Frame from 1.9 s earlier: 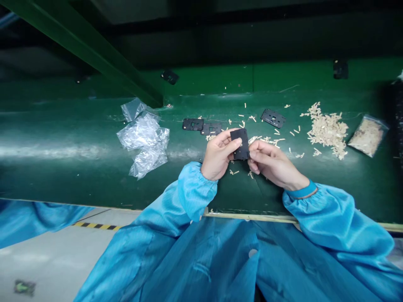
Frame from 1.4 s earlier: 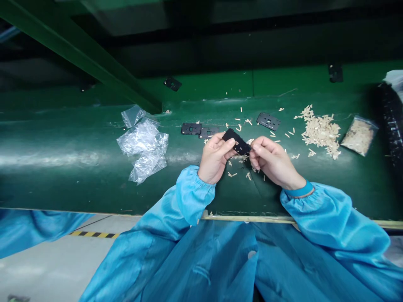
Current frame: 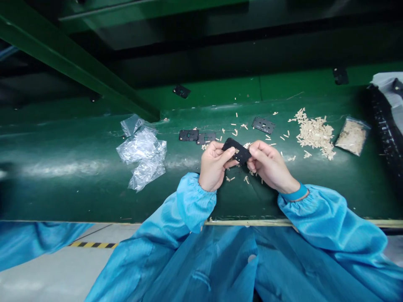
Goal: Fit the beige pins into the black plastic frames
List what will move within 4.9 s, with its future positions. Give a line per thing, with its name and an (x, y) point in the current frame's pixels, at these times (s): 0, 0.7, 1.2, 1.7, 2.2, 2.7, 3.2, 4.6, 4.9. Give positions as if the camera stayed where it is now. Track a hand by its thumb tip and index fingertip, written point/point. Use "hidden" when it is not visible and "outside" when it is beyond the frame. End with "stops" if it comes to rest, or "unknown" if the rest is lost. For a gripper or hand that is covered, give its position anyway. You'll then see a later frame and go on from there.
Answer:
black plastic frame: (237, 151) (236, 151) (241, 130) (302, 73) stops
bunch of loose beige pins: (247, 166) (247, 166) (247, 166) (247, 166) (248, 151) (280, 152) (311, 136) hidden hidden
left hand: (237, 148)/(225, 149) (234, 147)/(224, 149) (231, 144)/(228, 142) (260, 188)/(268, 172) (248, 167)/(244, 144) (243, 168)/(244, 148) (294, 160)/(301, 137) (320, 126)/(307, 108) (318, 127)/(325, 113)
right hand: (251, 148)/(253, 155) (245, 155)/(248, 156) (256, 135)/(258, 139) (290, 164)/(284, 161) (252, 205)/(248, 180) (264, 211)/(258, 187) (315, 162)/(304, 152) outside outside

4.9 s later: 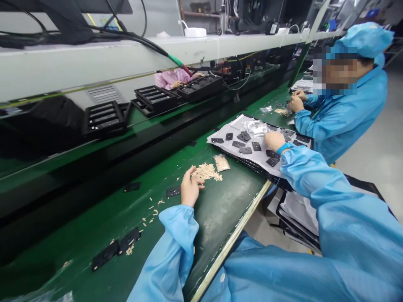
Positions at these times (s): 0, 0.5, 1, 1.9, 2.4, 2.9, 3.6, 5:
large clear bag with white label: (258, 129) (253, 132) (206, 166) (190, 178) (184, 196) (188, 197) (188, 186) (180, 168)
left hand: (196, 175)/(196, 166) (211, 161)/(216, 159) (171, 191)/(175, 185) (160, 202)/(164, 196) (161, 208)/(162, 206) (154, 212)/(159, 209) (159, 203)/(165, 200) (167, 186)/(168, 179)
right hand: (258, 133)/(261, 128) (245, 109)/(258, 117) (224, 150)/(227, 146) (205, 166)/(207, 162) (188, 198)/(178, 188) unknown

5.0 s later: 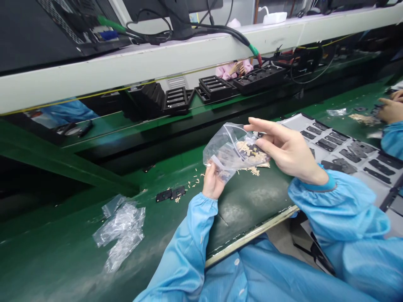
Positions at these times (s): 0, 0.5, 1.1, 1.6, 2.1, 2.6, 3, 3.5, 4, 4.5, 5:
large clear bag with white label: (225, 151) (224, 94) hidden hidden hidden hidden hidden hidden hidden hidden hidden
small clear bag of mixed pins: (252, 153) (280, 147) (272, 180) (230, 183) (196, 187) (203, 195) (204, 196) (206, 188) (204, 189) (201, 192) (202, 189)
left hand: (215, 161)/(216, 156) (197, 112)/(205, 105) outside (227, 179)/(222, 172) (190, 184)/(189, 183) (209, 194)/(205, 191) (203, 195)/(206, 195) (203, 196)/(206, 193) (197, 190)/(196, 194) (195, 192)/(193, 196) (183, 179)/(189, 182)
right hand: (257, 142)/(250, 119) (295, 136)/(294, 120) (279, 173)/(272, 167) (231, 176)/(233, 175) (204, 183)/(206, 184) (200, 192)/(208, 194) (200, 192)/(209, 195) (209, 186)/(215, 188) (207, 185)/(209, 182) (207, 188)/(205, 186) (209, 187)/(201, 183)

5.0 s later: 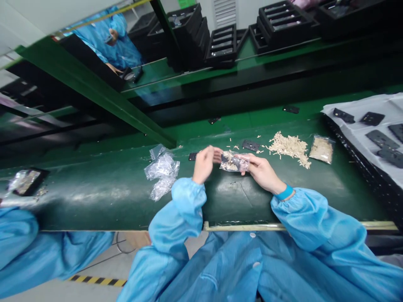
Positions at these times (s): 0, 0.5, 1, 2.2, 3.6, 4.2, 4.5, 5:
small clear bag of mixed pins: (234, 163) (233, 162) (235, 161) (236, 167) (228, 164) (234, 168) (235, 167) (235, 172)
left hand: (216, 146)/(221, 150) (214, 119)/(215, 120) (216, 150)/(220, 147) (234, 168)/(233, 168) (219, 162)/(217, 159) (227, 164)/(226, 163) (228, 165)/(230, 165) (233, 168)/(228, 169)
right hand: (242, 164)/(235, 156) (242, 163)/(233, 158) (242, 163)/(235, 156) (236, 169)/(235, 165) (240, 165)/(236, 163) (238, 166)/(233, 163) (236, 166)/(232, 160) (233, 173)/(231, 167)

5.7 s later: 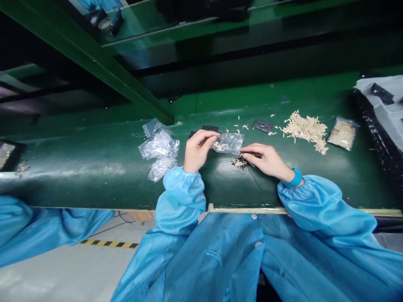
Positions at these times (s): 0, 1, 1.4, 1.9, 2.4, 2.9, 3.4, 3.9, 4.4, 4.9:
small clear bag of mixed pins: (228, 143) (245, 152) (246, 151) (233, 144) (242, 149) (244, 156) (244, 146) (244, 151) (225, 135) (237, 145)
left hand: (216, 137)/(219, 136) (243, 153)/(238, 152) (241, 150)/(236, 149) (222, 140)/(224, 138) (233, 147)/(233, 146) (242, 150)/(236, 149) (234, 144)/(234, 137) (241, 153)/(236, 148) (217, 137)/(216, 134) (226, 141)/(228, 140)
right hand: (244, 155)/(240, 152) (245, 153)/(241, 149) (246, 151)/(244, 150) (249, 151)/(244, 152) (246, 151)/(241, 149) (242, 158)/(242, 156) (248, 148)/(249, 149) (241, 158)/(241, 151) (249, 148)/(248, 147) (245, 153)/(243, 151)

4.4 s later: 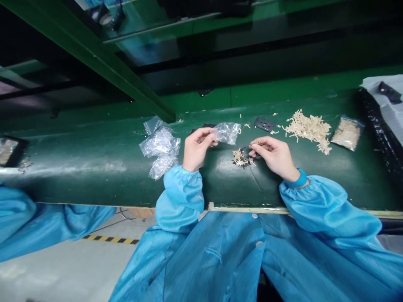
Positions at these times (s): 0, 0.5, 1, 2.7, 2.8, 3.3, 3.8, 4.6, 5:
small clear bag of mixed pins: (226, 133) (239, 143) (244, 147) (158, 149) (159, 148) stops
left hand: (218, 135)/(217, 133) (228, 140)/(230, 139) (236, 143)/(235, 142) (160, 155)/(153, 147) (163, 151)/(150, 142) (252, 169)/(247, 142) (226, 156)/(231, 148) (247, 142)/(246, 145) (247, 145)/(249, 145)
right hand: (251, 147)/(249, 146) (247, 152)/(244, 150) (248, 150)/(244, 151) (253, 143)/(254, 145) (253, 144)/(254, 145) (254, 139)/(255, 143) (257, 134)/(258, 136) (248, 144)/(250, 145) (249, 143)/(250, 146)

